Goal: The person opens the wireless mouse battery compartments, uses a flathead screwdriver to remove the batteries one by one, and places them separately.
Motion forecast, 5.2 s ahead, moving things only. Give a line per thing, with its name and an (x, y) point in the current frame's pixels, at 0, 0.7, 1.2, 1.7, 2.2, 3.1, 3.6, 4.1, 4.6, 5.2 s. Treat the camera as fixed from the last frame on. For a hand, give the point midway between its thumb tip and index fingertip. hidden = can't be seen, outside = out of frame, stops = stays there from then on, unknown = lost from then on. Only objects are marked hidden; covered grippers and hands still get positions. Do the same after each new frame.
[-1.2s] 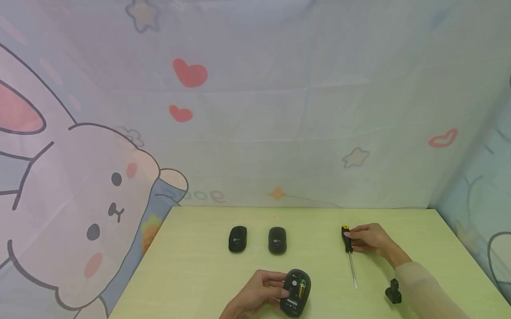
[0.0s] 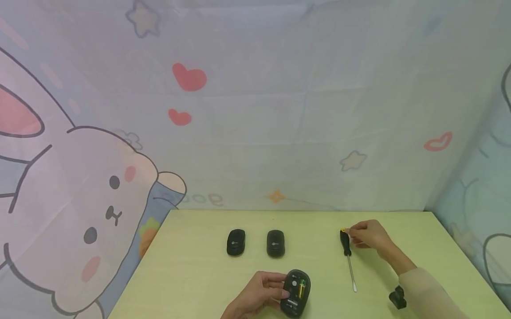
black wireless mouse: (295, 293) (297, 288) (297, 283) stops
green and gold battery: (302, 289) (304, 283) (302, 278) stops
left hand: (288, 279) (290, 274) (289, 269) stops
right hand: (341, 227) (328, 229) (317, 237) (305, 250) (296, 263) (296, 266) (296, 268) (297, 266) (296, 266) (298, 261)

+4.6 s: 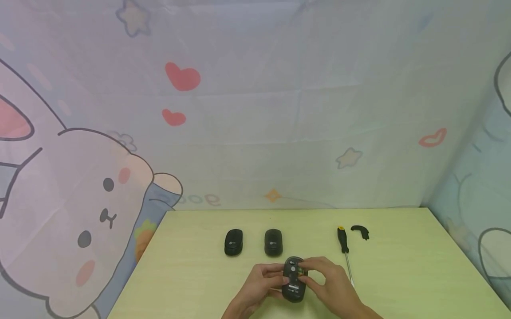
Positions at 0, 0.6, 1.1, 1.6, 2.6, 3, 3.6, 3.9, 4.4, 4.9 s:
green and gold battery: (301, 272) (302, 275) (311, 265) (331, 258) (365, 248) (370, 248) (367, 250) stops
right hand: (294, 265) (296, 260) (307, 254) (326, 247) (356, 238) (361, 238) (358, 241) stops

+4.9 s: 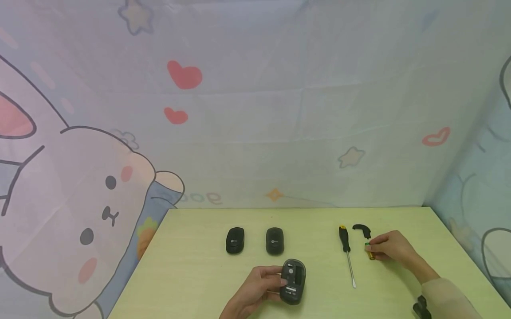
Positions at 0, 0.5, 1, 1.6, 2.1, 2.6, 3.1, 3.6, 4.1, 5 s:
black wireless mouse: (292, 282) (292, 281) (294, 277) (297, 268) (300, 264) (302, 264) (306, 263) (311, 258) (315, 250) (315, 238)
left hand: (285, 269) (285, 267) (286, 264) (287, 255) (290, 252) (293, 253) (297, 253) (301, 247) (304, 241) (304, 232)
right hand: (360, 241) (360, 241) (355, 234) (325, 247) (312, 253) (307, 254) (308, 255) (313, 249) (316, 241) (317, 231)

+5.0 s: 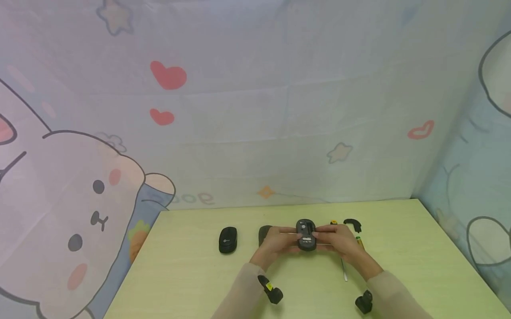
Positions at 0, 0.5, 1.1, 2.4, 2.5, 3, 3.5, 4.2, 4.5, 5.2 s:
left hand: (296, 229) (298, 229) (299, 231) (290, 230) (287, 231) (261, 232) (257, 232) (261, 240) stops
right hand: (309, 227) (310, 228) (311, 230) (314, 226) (314, 225) (303, 229) (288, 234) (273, 241) (271, 241) (268, 238)

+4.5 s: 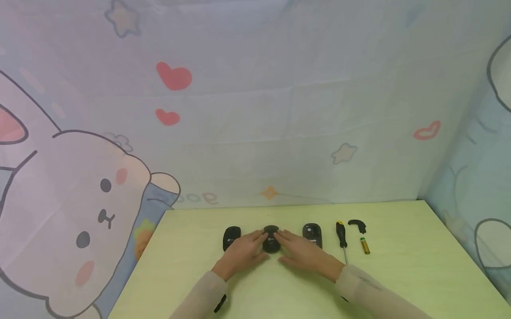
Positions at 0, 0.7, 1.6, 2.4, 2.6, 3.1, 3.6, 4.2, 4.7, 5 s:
dark gray wireless mouse: (271, 239) (272, 240) (271, 239) (271, 235) (272, 233) (273, 238) (279, 249) (287, 263) stops
curved dark battery cover: hidden hidden hidden hidden hidden (272, 227) (281, 233) (290, 246) (293, 253) (293, 251)
left hand: (265, 239) (267, 237) (267, 237) (265, 231) (265, 229) (268, 228) (274, 235) (280, 250) (282, 257) (281, 255)
right hand: (275, 241) (272, 238) (271, 238) (269, 231) (270, 227) (273, 226) (279, 234) (289, 243) stops

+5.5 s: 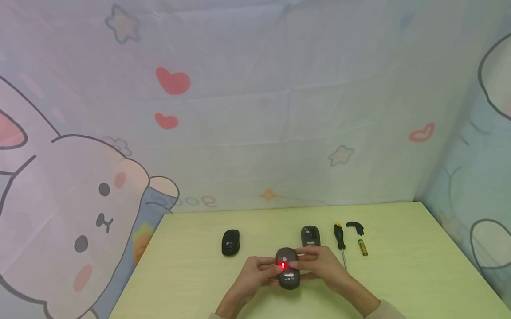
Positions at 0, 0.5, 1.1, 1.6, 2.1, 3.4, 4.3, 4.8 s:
curved dark battery cover: (291, 253) (292, 256) (293, 255) (294, 251) (294, 252) (295, 239) (323, 227) (342, 221)
right hand: (287, 251) (287, 253) (288, 254) (288, 248) (289, 247) (296, 234) (322, 223) (340, 216)

